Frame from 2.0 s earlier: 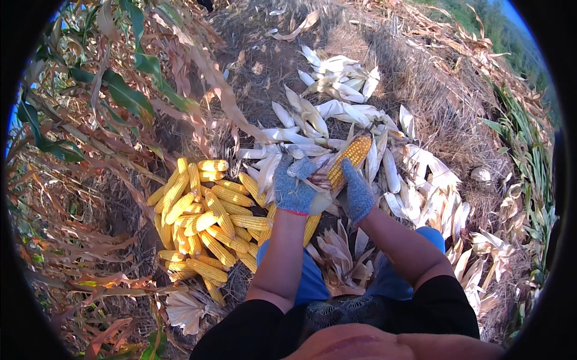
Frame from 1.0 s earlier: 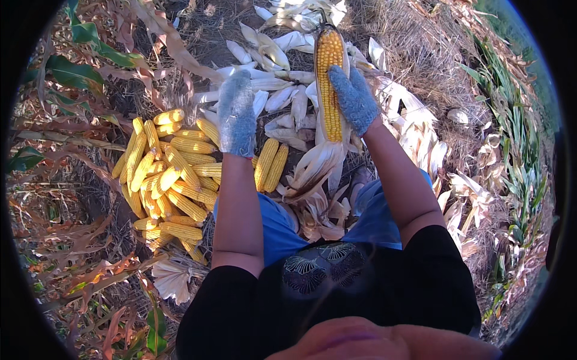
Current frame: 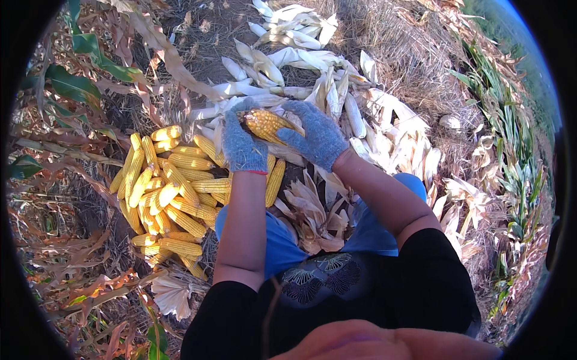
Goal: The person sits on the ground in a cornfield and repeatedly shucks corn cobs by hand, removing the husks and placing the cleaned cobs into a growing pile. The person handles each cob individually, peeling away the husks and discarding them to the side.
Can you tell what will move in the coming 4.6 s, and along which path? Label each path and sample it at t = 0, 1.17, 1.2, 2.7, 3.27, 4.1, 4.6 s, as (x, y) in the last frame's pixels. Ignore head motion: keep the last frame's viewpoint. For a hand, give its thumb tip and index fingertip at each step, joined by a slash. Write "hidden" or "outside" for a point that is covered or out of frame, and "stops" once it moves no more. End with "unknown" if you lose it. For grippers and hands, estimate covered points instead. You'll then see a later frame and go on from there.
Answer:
large yellow corn cob: (272, 127) (357, 90) (357, 90) (312, 78) (300, 104) (268, 135) (198, 140)
pale dry corn husk: hidden (313, 164) (317, 162) (320, 171) (323, 189) (311, 198) (311, 198)
left hand: (234, 106)/(247, 98) (236, 105)/(225, 93) (258, 111)/(245, 92) (337, 155)/(332, 141) (324, 156)/(316, 145) (217, 110)/(214, 102) (277, 124)/(270, 116)
right hand: (283, 136)/(291, 106) (381, 63)/(363, 59) (376, 64)/(359, 60) (311, 104)/(307, 91) (312, 107)/(298, 104) (301, 124)/(294, 129) (268, 147)/(259, 133)

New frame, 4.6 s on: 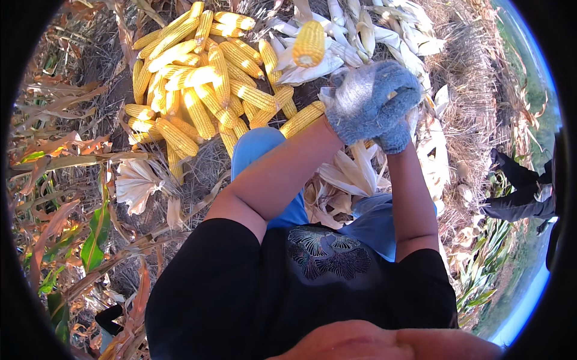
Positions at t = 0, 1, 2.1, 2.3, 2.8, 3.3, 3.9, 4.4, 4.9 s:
large yellow corn cob: (308, 44) hidden (208, 39) stops
ear of corn: hidden (371, 118) (383, 100) (380, 96) (375, 91) (380, 94) (371, 96) (375, 94) (369, 86)
left hand: (412, 98)/(412, 87) (336, 23)/(347, 27) (356, 42)/(372, 44) (366, 44)/(377, 46) (359, 49)/(366, 42) (367, 53)/(376, 45) (348, 48)/(355, 44) (355, 53)/(368, 53) (349, 54)/(355, 48)
right hand: (359, 102)/(356, 83) (360, 127)/(368, 131) (411, 125)/(395, 108) (389, 135)/(374, 112) (366, 136)/(385, 106) (368, 136)/(389, 106) (367, 136)/(393, 106) (369, 129)/(392, 101) (370, 114)/(403, 88)

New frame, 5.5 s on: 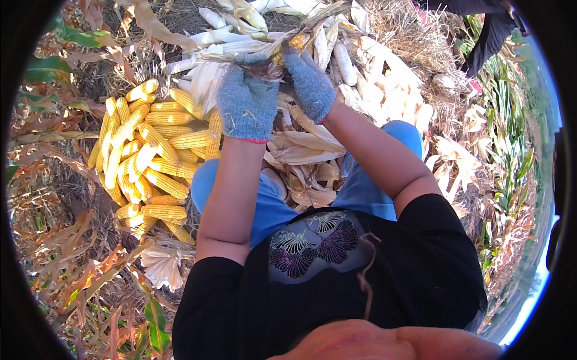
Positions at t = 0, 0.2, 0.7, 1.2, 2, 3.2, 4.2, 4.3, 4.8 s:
ear of corn: (288, 49) (294, 47) (337, 45) (276, 81) (292, 56) (307, 66) (248, 58) (238, 58) hidden
pale dry corn husk: hidden hidden (315, 73) (299, 73) (267, 73) (321, 118) (305, 103) (301, 107) (279, 114)
left hand: (238, 59)/(246, 42) (243, 63)/(255, 51) (259, 82)/(275, 81) (256, 61)/(265, 56) (234, 62)/(252, 52) (320, 95)/(291, 66) (237, 65)/(256, 55) (227, 64)/(245, 54) (115, 110)/(124, 96)
right hand: (286, 51)/(276, 48) (290, 48)/(281, 45) (352, 27)/(340, 18) (278, 99)/(278, 64) (299, 60)/(289, 47) (317, 40)/(308, 37) (307, 126)/(306, 128) (310, 126)/(307, 124) (306, 124)/(300, 113)

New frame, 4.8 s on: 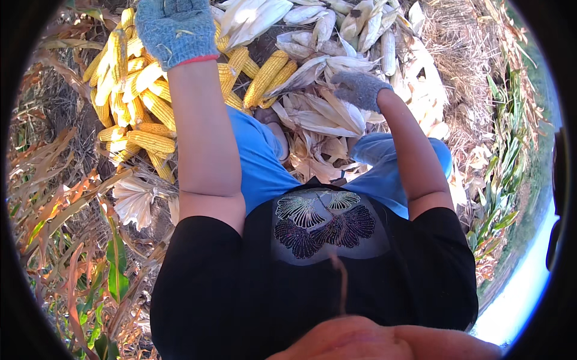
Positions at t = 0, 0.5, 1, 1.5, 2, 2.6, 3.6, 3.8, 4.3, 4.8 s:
ear of corn with split husk: hidden hidden (341, 87) (347, 83) (352, 85) (378, 43) (311, 16) (314, 18) (310, 13) (392, 33)
pale dry corn husk: (323, 117) (323, 117) (326, 156) (333, 148) stops
pale dry corn husk: (316, 74) (305, 80) (293, 134) (298, 121) stops
left hand: (144, 5)/outside outside outside outside outside (369, 73)/(362, 34) outside outside outside outside
right hand: (340, 95)/(337, 82) (327, 77)/(329, 61) (320, 140)/(317, 132) (333, 90)/(340, 97) (343, 91)/(340, 97) (406, 56)/(413, 22) (334, 75)/(346, 34) (336, 77)/(345, 36) (332, 67)/(348, 29) (403, 26)/(387, 18)

